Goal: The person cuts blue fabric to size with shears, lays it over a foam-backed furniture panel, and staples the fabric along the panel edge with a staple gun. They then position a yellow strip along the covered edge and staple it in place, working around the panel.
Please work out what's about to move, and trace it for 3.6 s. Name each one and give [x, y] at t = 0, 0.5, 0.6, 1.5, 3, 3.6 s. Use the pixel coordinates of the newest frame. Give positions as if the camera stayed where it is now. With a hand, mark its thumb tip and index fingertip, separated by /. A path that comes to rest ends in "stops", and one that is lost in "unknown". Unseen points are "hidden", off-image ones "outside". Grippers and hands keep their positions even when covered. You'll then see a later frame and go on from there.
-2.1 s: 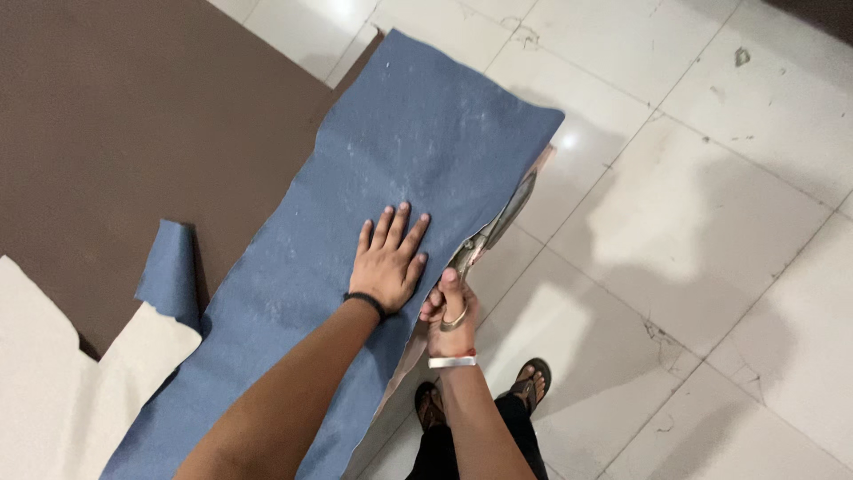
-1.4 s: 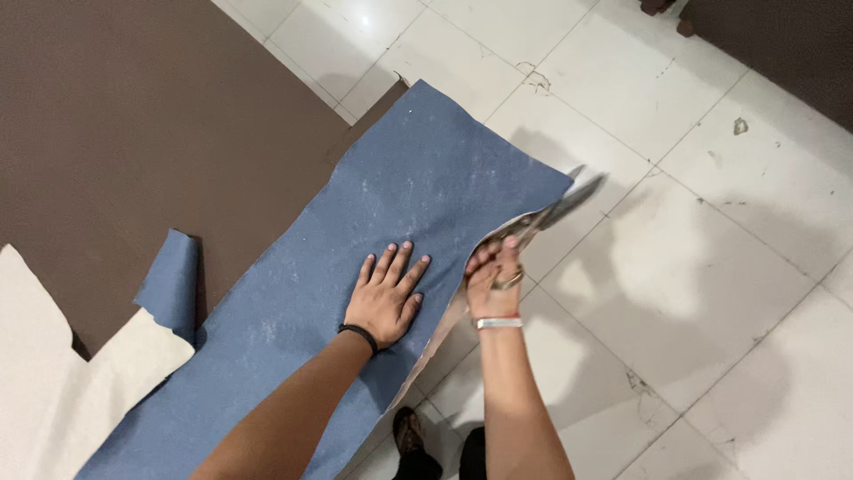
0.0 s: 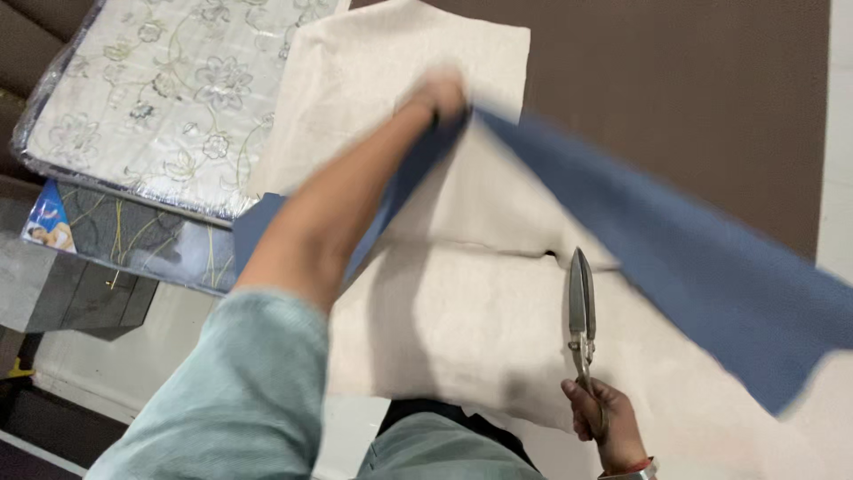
metal shears with brass handles: [582, 340] [578, 239] [573, 227] [576, 158] stops
cream and blue fabric remnant: [380, 87] [380, 87] [398, 142] [468, 69] [482, 93] [482, 93]
left hand: [480, 103]/[465, 94] [446, 97]/[436, 26] [386, 152]/[360, 101] [393, 35]/[380, 13] [415, 279]/[408, 242] [409, 281]/[410, 246]
right hand: [567, 385]/[572, 406] [563, 282]/[567, 302] [560, 270]/[565, 290] [521, 295]/[540, 263] [520, 389]/[529, 367] [486, 364]/[494, 341]

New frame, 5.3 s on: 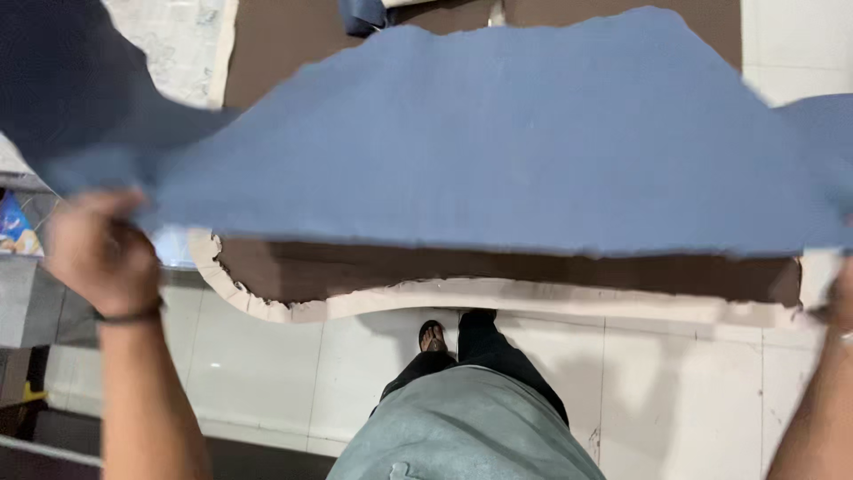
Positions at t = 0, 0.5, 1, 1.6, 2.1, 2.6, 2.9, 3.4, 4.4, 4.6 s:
long blue and cream fabric strip: [467, 147] [480, 268] [462, 197] [462, 197] hidden hidden hidden hidden [731, 244] [622, 253]
left hand: [119, 220]/[143, 205] [267, 327]/[274, 315] [566, 381]/[578, 373] [803, 319]/[804, 315] outside outside outside outside [801, 249]/[782, 233] [689, 193]/[679, 162]
right hand: [798, 262]/[803, 253] [639, 368]/[641, 350] [739, 468]/[755, 455] outside outside outside outside outside outside outside

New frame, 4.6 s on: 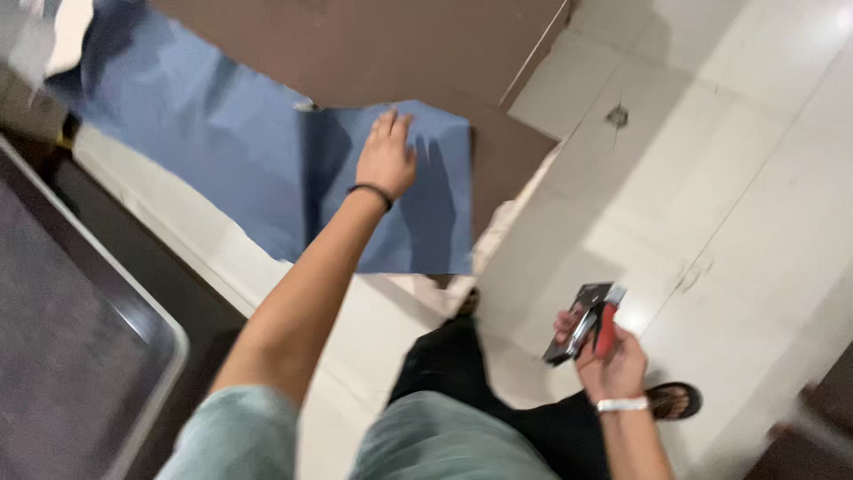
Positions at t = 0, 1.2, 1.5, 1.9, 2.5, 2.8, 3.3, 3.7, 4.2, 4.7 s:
long blue and cream fabric strip: [260, 153] [198, 218] [230, 219] [248, 247] [275, 224] [268, 232] [283, 229] [285, 226] [283, 228] [277, 215]
staple gun with red handle: [586, 323] [421, 438] [432, 385] [417, 354] [453, 413] [455, 396] [467, 397] [476, 395] [411, 381] [423, 368]
left hand: [415, 150]/[409, 111] [329, 351]/[344, 366] [336, 341]/[361, 377] [309, 367]/[319, 407] [377, 305]/[401, 317] [362, 320]/[384, 345] [371, 310]/[395, 325] [399, 312]/[407, 311] [400, 314]/[409, 312] [377, 324]/[386, 306]
right hand: [616, 319]/[579, 310] [431, 409]/[458, 399] [438, 363]/[456, 356] [431, 347]/[431, 326] [467, 380]/[479, 389] [455, 365]/[479, 372] [476, 362]/[492, 372] [484, 370]/[507, 381] [404, 387]/[427, 372] [436, 364]/[439, 371]

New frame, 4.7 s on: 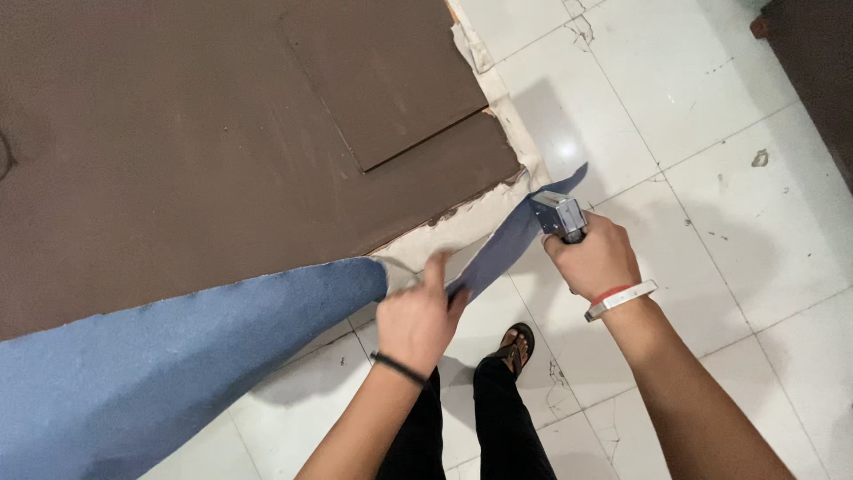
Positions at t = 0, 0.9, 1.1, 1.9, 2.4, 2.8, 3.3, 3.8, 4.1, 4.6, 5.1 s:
long blue and cream fabric strip: [240, 340] [206, 358] [203, 357] [122, 382] [155, 395] [126, 397] [109, 457] [184, 423] [183, 424] [188, 440] [197, 412]
staple gun with red handle: [560, 217] [466, 281] [471, 287] [452, 263] [400, 308] [352, 335] [362, 314] [299, 348] [242, 380] [251, 371] [235, 359]
left hand: [461, 291]/[445, 269] [391, 298]/[368, 310] [388, 296]/[367, 306] [321, 399]/[303, 393] [268, 345]/[244, 348] [276, 341]/[253, 341] outside/[203, 475] [146, 408]/[131, 421] [144, 408]/[131, 423] outside outside
right hand: [550, 238]/[559, 242] [455, 304]/[459, 292] [460, 312]/[463, 298] [438, 277]/[446, 287] [396, 347]/[388, 313] [342, 367]/[343, 343] [348, 325]/[356, 333] [294, 388]/[294, 356] [237, 413]/[241, 389] [241, 382]/[255, 387] [231, 390]/[232, 373]

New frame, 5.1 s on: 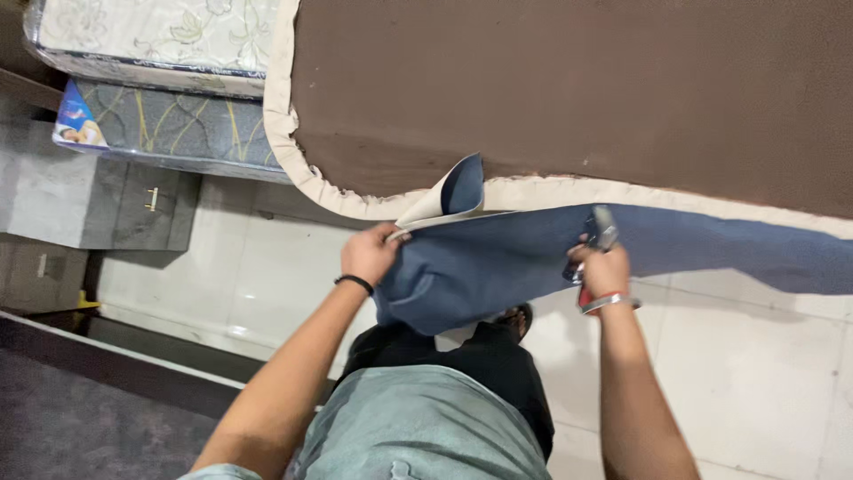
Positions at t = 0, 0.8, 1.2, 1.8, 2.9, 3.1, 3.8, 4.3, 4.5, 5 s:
long blue and cream fabric strip: [560, 251] [563, 245] [555, 243] [527, 236] [485, 228] [485, 227] [486, 241] [478, 255] [478, 255] [498, 255]
staple gun with red handle: [597, 236] [547, 249] [520, 238] [490, 246] [407, 260] [391, 254] [387, 267] [361, 281] [360, 271] [364, 306]
left hand: [408, 237]/[403, 237] [387, 246]/[383, 250] [391, 217]/[380, 225] [392, 225]/[383, 234] [350, 231]/[336, 231] [348, 230]/[334, 229] [331, 229]/[326, 221] [335, 240]/[329, 230] [335, 239]/[329, 229] [320, 249]/[321, 232]
right hand: [572, 253]/[577, 242] [530, 271]/[533, 251] [506, 260]/[508, 246] [475, 268]/[483, 253] [398, 284]/[409, 269] [379, 272]/[391, 265] [367, 286]/[378, 273] [337, 296]/[350, 289] [339, 285]/[350, 281] [342, 319]/[357, 311]

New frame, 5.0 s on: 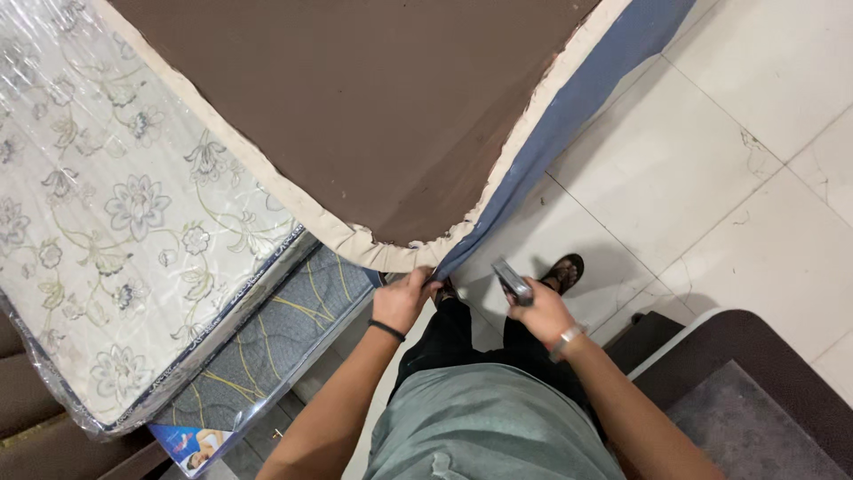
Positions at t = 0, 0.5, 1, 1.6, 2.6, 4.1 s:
long blue and cream fabric strip: [560, 123] [570, 75] [609, 46] [609, 46] [609, 46] hidden
staple gun with red handle: [512, 283] [594, 216] [689, 142] outside outside outside
left hand: [437, 283]/[422, 272] [381, 272]/[364, 261] [531, 184]/[518, 139] [696, 3]/outside outside outside
right hand: [511, 309]/[511, 292] [586, 242]/[577, 216] [685, 172]/[670, 142] outside outside outside

